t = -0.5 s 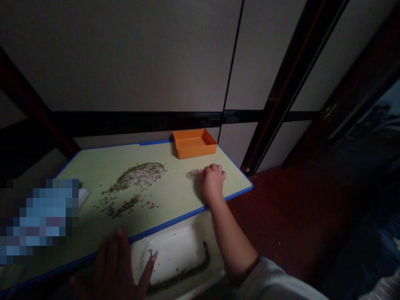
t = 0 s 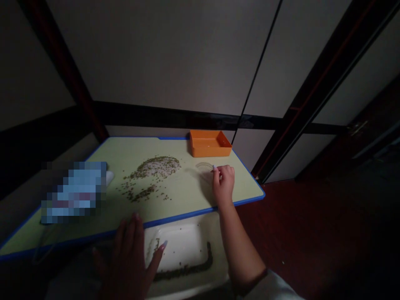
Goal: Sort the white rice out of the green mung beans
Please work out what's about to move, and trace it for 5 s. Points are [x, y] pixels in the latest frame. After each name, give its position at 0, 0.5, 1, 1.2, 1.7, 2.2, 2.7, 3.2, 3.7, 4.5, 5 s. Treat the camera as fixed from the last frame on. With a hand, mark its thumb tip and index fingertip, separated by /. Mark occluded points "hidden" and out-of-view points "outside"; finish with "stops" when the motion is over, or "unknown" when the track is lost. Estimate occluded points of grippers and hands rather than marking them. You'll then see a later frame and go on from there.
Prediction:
clear plastic protractor: [205, 168] [179, 183] [169, 185] [166, 178] [171, 181] [150, 173] [122, 176] [124, 187] [136, 192] [142, 181] [116, 198]
small batch of mung beans and rice: [144, 193] [144, 193] [144, 193] [144, 193] [144, 193] [144, 193] [144, 193] [141, 196] [142, 196] [152, 200] [149, 203]
left hand: [155, 242]/[139, 218] [157, 244]/[140, 220] [141, 259]/[149, 222] [137, 265]/[151, 222] [136, 272]/[150, 226] [136, 276]/[152, 227] [134, 277]/[150, 229] [134, 276]/[147, 230] [137, 276]/[146, 230] [138, 272]/[148, 229] [135, 279]/[150, 230]
right hand: [217, 168]/[213, 174] [185, 181]/[190, 183] [177, 184]/[181, 186] [176, 179]/[178, 182] [180, 181]/[180, 186] [156, 173]/[161, 174] [125, 178]/[134, 175] [129, 185]/[133, 183] [145, 186]/[144, 187] [154, 178]/[151, 179] [125, 194]/[124, 193]

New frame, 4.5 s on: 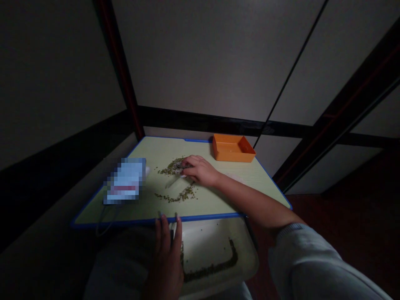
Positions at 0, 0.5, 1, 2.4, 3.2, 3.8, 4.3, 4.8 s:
clear plastic protractor: [174, 178] [154, 189] [170, 197] [174, 195] [198, 180] [220, 184] [223, 187] [227, 188]
small batch of mung beans and rice: [182, 196] [179, 198] [180, 198] [182, 198] [193, 188] stops
left hand: [168, 259]/[180, 221] [165, 265]/[181, 223] [167, 260]/[175, 223] [171, 257]/[175, 223] [180, 249]/[177, 223] [177, 255]/[189, 224] [169, 256]/[184, 222] [162, 265]/[188, 225]
right hand: [184, 176]/[182, 176] [161, 187]/[159, 186] [178, 191]/[175, 192] [180, 192]/[185, 191] [203, 175]/[207, 184] [230, 187]/[229, 196] [232, 185]/[231, 195] [236, 190]/[234, 200]

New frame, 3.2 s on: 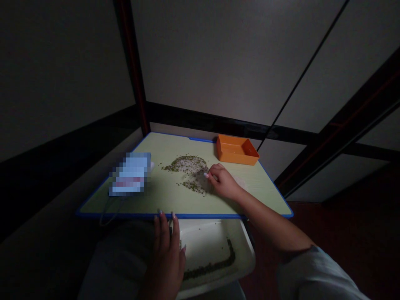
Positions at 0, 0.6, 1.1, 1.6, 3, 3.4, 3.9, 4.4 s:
clear plastic protractor: [201, 178] [223, 184] [225, 187] [229, 189] [214, 181] [212, 184] stops
left hand: [179, 246]/[178, 219] [175, 251]/[189, 222] [167, 252]/[184, 219] [160, 260]/[188, 222] [194, 241]/[179, 209] stops
right hand: [205, 175]/[209, 183] [232, 188]/[230, 196] [234, 186]/[232, 196] [238, 191]/[234, 201] [226, 183]/[223, 181] [221, 183]/[219, 183] [222, 185]/[219, 185] [220, 186]/[217, 185]

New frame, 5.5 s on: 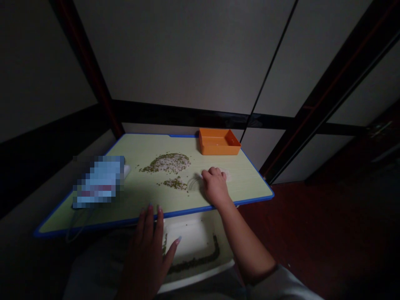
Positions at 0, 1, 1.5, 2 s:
clear plastic protractor: [196, 182] [191, 186] [187, 197] [187, 199]
right hand: [204, 179]/[202, 179] [200, 181]/[198, 181] [194, 189]/[196, 190] [193, 191]/[195, 194]

